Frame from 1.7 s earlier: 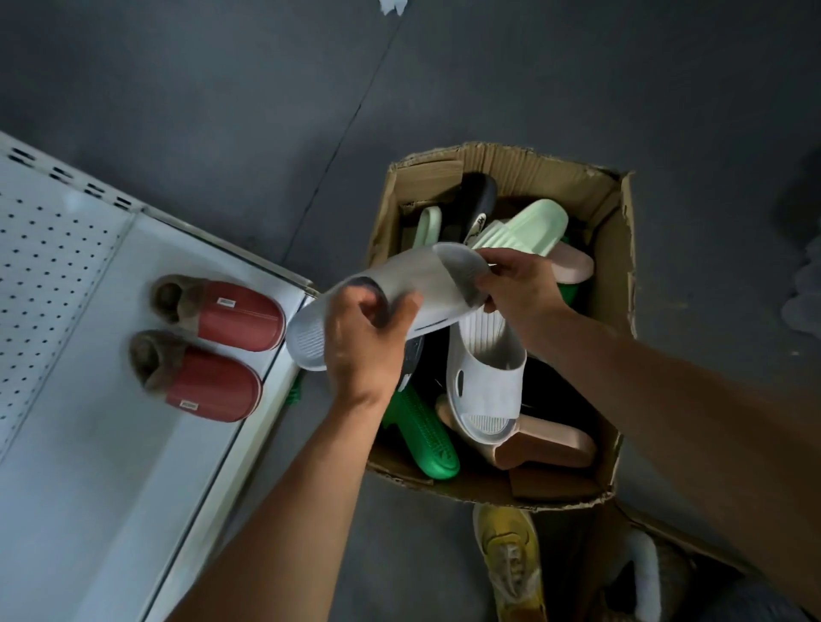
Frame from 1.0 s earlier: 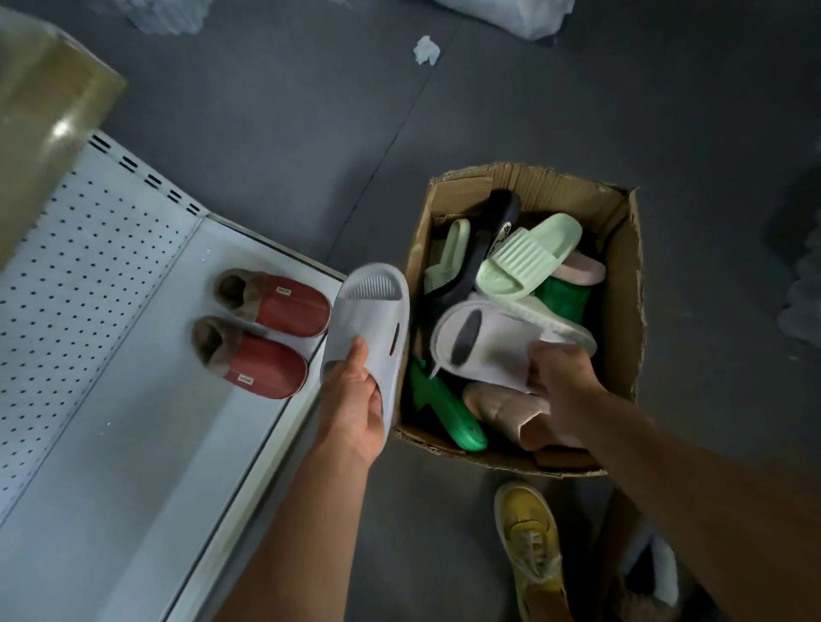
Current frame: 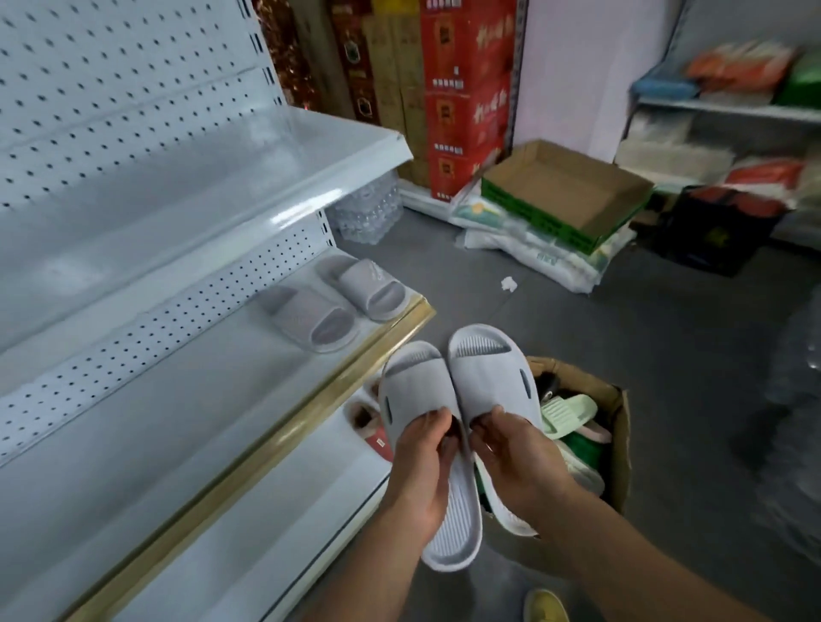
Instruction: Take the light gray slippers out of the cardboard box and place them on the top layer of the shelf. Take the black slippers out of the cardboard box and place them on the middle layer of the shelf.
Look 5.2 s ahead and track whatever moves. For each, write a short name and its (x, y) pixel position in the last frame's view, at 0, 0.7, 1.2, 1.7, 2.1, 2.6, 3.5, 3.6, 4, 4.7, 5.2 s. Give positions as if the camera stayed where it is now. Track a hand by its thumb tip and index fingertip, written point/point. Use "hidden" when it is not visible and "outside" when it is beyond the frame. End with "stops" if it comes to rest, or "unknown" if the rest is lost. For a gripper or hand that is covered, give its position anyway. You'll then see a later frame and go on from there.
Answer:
light gray slipper: (430, 449) (332, 460) (370, 243) (354, 164) (291, 111) (268, 126) (314, 111) (313, 108) (312, 107) (312, 107) hidden
light gray slipper: (498, 410) (408, 322) (295, 73) (229, 69) (178, 56) (174, 110) (225, 105) (236, 102) (237, 94) (273, 90) hidden
left hand: (448, 412)/(458, 411) (378, 377)/(396, 348) (86, 123)/(124, 162) (192, 101)/(227, 134) (126, 66)/(181, 118) (148, 143)/(181, 171) (238, 151)/(208, 151) (250, 148)/(219, 148) (243, 117)/(221, 123) (510, 226)/(512, 223) (520, 368)/(527, 367)
right hand: (488, 413)/(477, 420) (377, 364)/(400, 384) (390, 164)/(382, 160) (318, 96)/(308, 106) (251, 55)/(242, 65) (236, 95)/(260, 107) (298, 86)/(295, 91) (297, 84)/(294, 89) (328, 76)/(320, 67) (584, 210)/(577, 211) (616, 386)/(609, 391)

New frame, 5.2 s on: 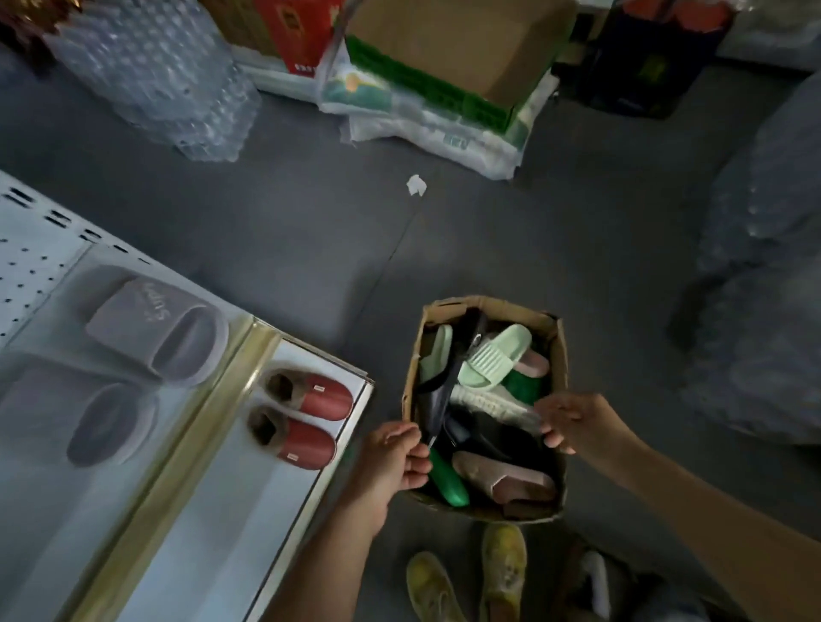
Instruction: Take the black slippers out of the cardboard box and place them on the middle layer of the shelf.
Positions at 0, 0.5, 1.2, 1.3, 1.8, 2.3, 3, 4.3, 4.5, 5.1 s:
black slipper with Super lettering: (436, 391) (436, 391) (436, 391) (445, 393) (446, 401) (417, 404) (379, 418) (392, 423) (392, 434) (379, 478)
black slipper with Super lettering: (503, 442) (503, 442) (503, 442) (503, 442) (509, 444) (519, 428) (484, 395) (469, 421) (470, 417) (457, 444)
left hand: (415, 430)/(423, 427) (424, 436)/(429, 435) (440, 402)/(437, 374) (435, 409)/(434, 389) (455, 413)/(443, 415) (410, 400)/(404, 395) (377, 408)/(369, 409) (402, 444)/(400, 428) (398, 461)/(398, 442) (399, 516)/(397, 483)
right hand: (547, 411)/(538, 420) (503, 452)/(498, 452) (500, 427)/(500, 419) (486, 432)/(494, 419) (482, 438)/(491, 428) (521, 415)/(531, 425) (509, 412)/(514, 414) (484, 443)/(482, 435) (489, 446)/(488, 432) (482, 460)/(473, 451)

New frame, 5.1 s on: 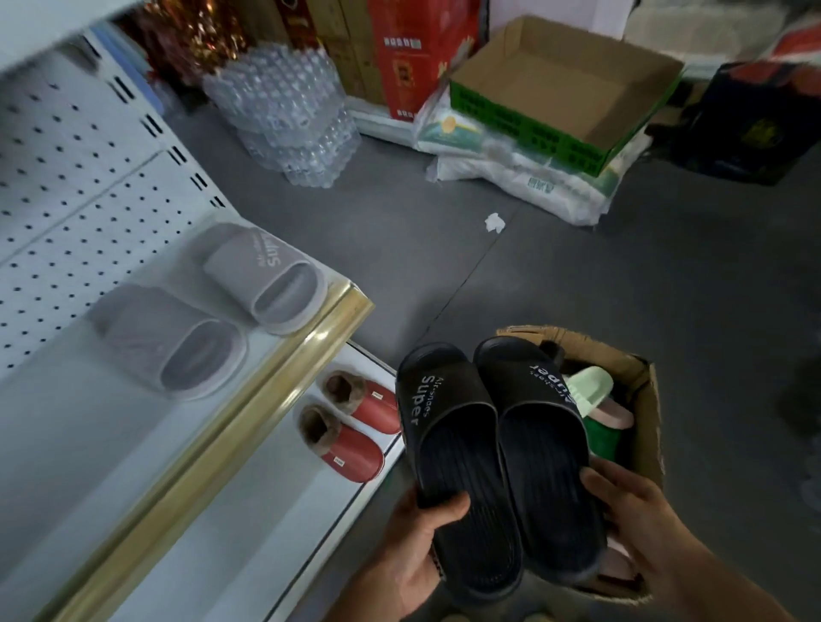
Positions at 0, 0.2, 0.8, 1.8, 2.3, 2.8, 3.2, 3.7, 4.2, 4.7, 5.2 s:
black slipper with Super lettering: (455, 468) (440, 457) (178, 540) outside outside outside outside outside (62, 460) (53, 474) (46, 493)
black slipper with Super lettering: (544, 455) (531, 439) (312, 455) (7, 556) (5, 566) outside outside outside outside outside outside
left hand: (479, 516)/(474, 481) (470, 508)/(450, 464) (173, 612)/(175, 539) outside outside outside outside outside outside outside outside
right hand: (579, 475)/(567, 463) (571, 464)/(559, 445) (333, 497)/(340, 461) outside (97, 492)/(150, 523) outside outside outside (43, 545)/(61, 522) (24, 559)/(81, 563) (128, 554)/(127, 600)

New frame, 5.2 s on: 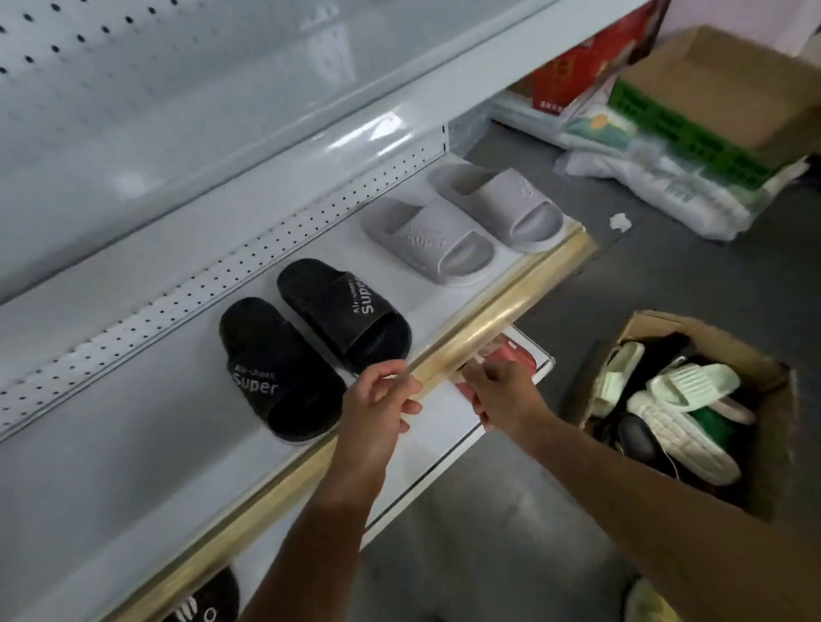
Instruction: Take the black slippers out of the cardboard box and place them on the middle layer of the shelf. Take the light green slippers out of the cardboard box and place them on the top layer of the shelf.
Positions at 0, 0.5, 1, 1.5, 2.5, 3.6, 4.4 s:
light green slipper: (616, 378) (616, 378) (616, 378) (616, 378) (650, 373) (722, 363) (706, 363)
light green slipper: (694, 386) (694, 386) (694, 386) (694, 386) (715, 400) (756, 409) (741, 424)
left hand: (414, 384)/(412, 365) (649, 409)/(655, 402) (704, 403)/(710, 398) (652, 391)/(650, 391) (657, 377)/(657, 367) (739, 382)/(734, 382) (741, 388)/(725, 391)
right hand: (467, 365)/(470, 392) (715, 448)/(715, 461) (791, 463)/(791, 471) (713, 392)/(729, 384) (725, 391)/(730, 404) (798, 397)/(789, 399) (794, 384)/(783, 386)

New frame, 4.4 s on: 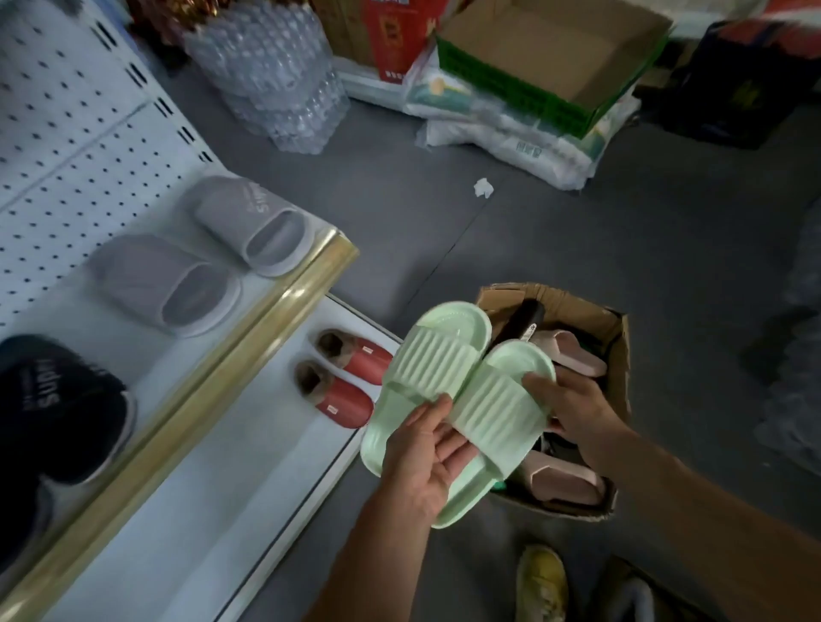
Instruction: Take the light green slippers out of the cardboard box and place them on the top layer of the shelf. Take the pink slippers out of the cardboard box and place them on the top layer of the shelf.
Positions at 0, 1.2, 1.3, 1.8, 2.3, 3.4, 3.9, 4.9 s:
light green slipper: (423, 378) hidden hidden hidden outside outside stops
light green slipper: (494, 423) hidden hidden hidden hidden outside stops

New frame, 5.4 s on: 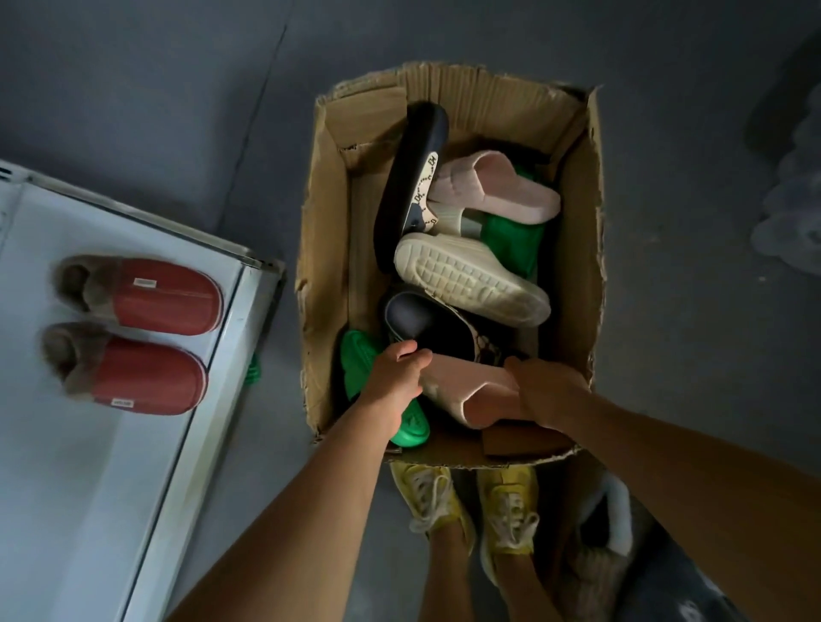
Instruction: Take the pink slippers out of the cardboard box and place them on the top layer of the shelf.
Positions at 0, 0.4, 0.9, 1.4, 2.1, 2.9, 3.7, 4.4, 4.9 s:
pink slipper: (472, 390) (445, 291) (402, 263) (391, 274) (284, 270) hidden hidden hidden hidden
pink slipper: (494, 187) (494, 187) (494, 187) (495, 197) (455, 118) hidden hidden hidden hidden
left hand: (428, 352)/(419, 343) (446, 318)/(429, 318) (413, 295)/(399, 282) (399, 305)/(388, 288) (324, 380)/(293, 314) unknown
right hand: (517, 393)/(510, 368) (475, 336)/(471, 312) (540, 215)/(534, 244) (519, 222)/(521, 225) (512, 344)/(514, 291) unknown

